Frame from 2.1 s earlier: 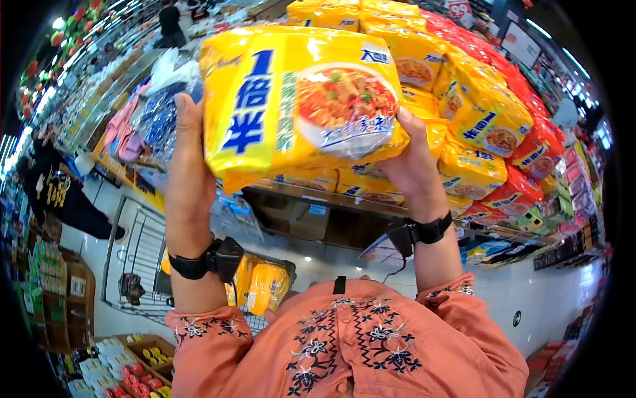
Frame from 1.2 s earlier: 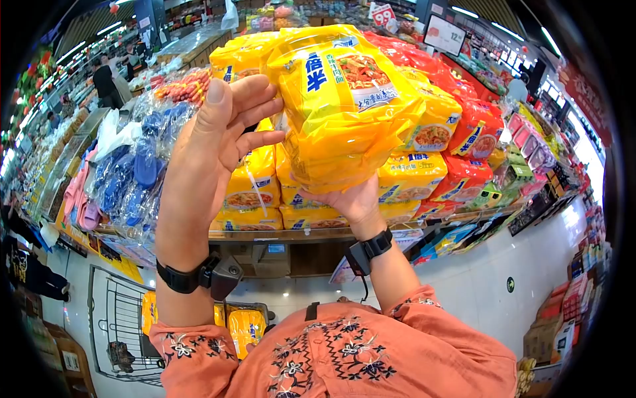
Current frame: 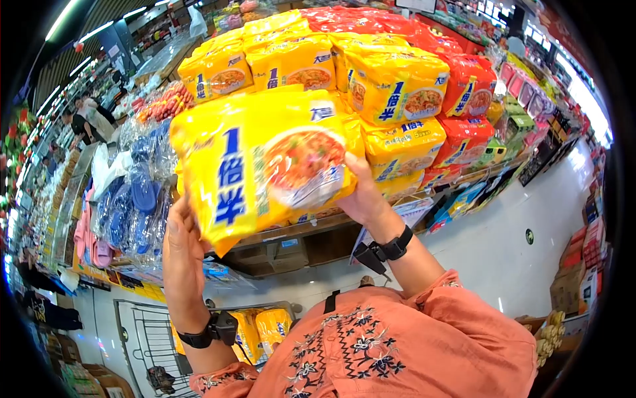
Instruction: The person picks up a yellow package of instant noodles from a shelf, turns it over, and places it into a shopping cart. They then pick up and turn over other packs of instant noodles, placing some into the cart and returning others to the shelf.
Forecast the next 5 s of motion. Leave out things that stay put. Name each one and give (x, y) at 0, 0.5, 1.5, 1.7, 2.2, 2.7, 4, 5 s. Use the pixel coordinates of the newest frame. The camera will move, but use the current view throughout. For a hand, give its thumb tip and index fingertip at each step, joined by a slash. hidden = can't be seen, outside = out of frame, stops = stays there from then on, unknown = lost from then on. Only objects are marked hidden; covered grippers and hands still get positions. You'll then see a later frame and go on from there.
yellow instant noodle multipack: (263, 164) (273, 92) (298, 90) (298, 89) (301, 94) (307, 88) (314, 98) (314, 98)
black smartphone: (218, 150) (218, 150) (218, 150) (218, 150) (218, 150) (218, 150) (169, 162) (187, 225)
left hand: (169, 217)/(193, 190) (194, 118)/(220, 102) (271, 88)/(266, 84) (276, 95)/(262, 85) (281, 107)/(254, 96) (282, 117)/(259, 105) (174, 175)/(151, 171) (193, 236)/(177, 232)
right hand: (348, 149)/(310, 143) (349, 92)/(323, 86) (342, 91)/(338, 69) (341, 97)/(339, 73) (350, 118)/(359, 89) (349, 146)/(351, 122) (322, 220)/(316, 206) (301, 243)/(296, 233)

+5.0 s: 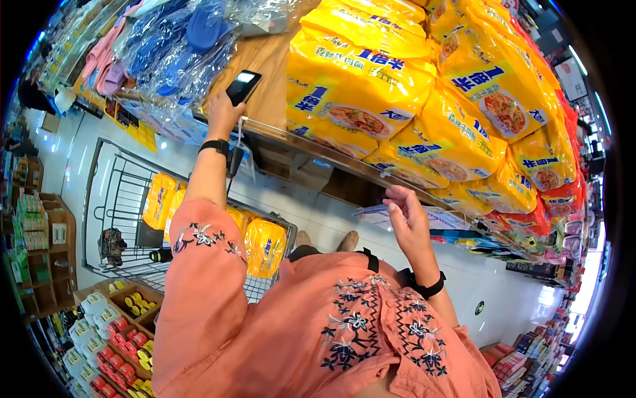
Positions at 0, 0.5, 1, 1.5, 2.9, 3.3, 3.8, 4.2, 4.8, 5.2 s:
yellow instant noodle multipack: (264, 248) (264, 248) (264, 248) (264, 248) (264, 248) (258, 261) (234, 287) (247, 240) (259, 205) (254, 197)
left hand: (241, 103)/(222, 89) (226, 163)/(210, 157) (201, 263)/(196, 262) (237, 253)/(235, 256) (259, 256)/(255, 257) (251, 269)/(247, 269) (194, 305)/(191, 300) (202, 238)/(190, 237) (147, 233)/(167, 184) (203, 218)/(214, 200)
right hand: (392, 205)/(392, 191) (350, 213)/(347, 201) (295, 231)/(292, 221) (308, 227)/(306, 220) (325, 232)/(324, 224) (318, 228)/(317, 223) (278, 178)/(254, 199) (289, 188)/(261, 198) (323, 172)/(293, 178) (318, 173)/(293, 175)

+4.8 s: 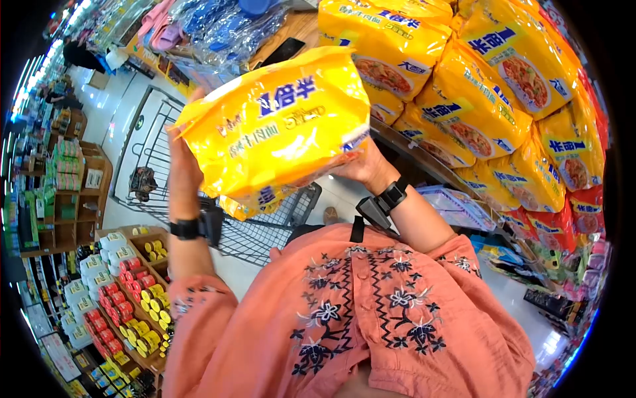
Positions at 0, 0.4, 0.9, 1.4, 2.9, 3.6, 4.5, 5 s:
yellow instant noodle multipack: (275, 124) (272, 134) (290, 137) (289, 134) (255, 134) (227, 166) (264, 138) (282, 112)
left hand: (172, 122)/(201, 96) (228, 142)/(242, 132) (239, 138)/(259, 131) (229, 138)/(252, 129) (232, 150)/(252, 135) (219, 165)/(242, 144) (224, 141)/(244, 134) (196, 139)/(227, 119)
right hand: (342, 112)/(313, 113) (338, 115)/(317, 119) (356, 114)/(331, 125) (358, 104)/(333, 114) (305, 163)/(297, 127) (283, 184)/(268, 155) (312, 140)/(325, 122) (370, 116)/(336, 108)

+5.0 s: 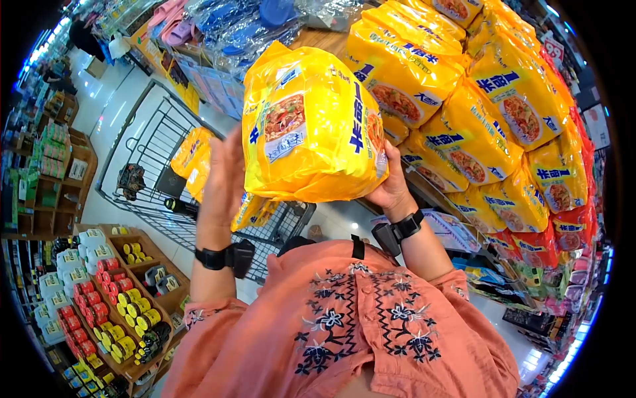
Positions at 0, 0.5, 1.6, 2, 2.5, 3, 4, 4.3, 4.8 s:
yellow instant noodle multipack: (311, 124) (302, 147) (344, 160) (350, 168) (360, 163) (359, 160) (350, 160) (354, 160) (394, 187)
left hand: (220, 139)/(250, 124) (268, 154)/(295, 139) (269, 151)/(300, 148) (285, 149)/(303, 142) (284, 144)/(302, 146) (288, 142)/(302, 142) (300, 148)/(305, 140) (303, 149)/(310, 145) (341, 183)/(352, 178)
right hand: (389, 140)/(355, 128) (368, 151)/(345, 149) (393, 155)/(368, 150) (393, 165)/(369, 156) unknown

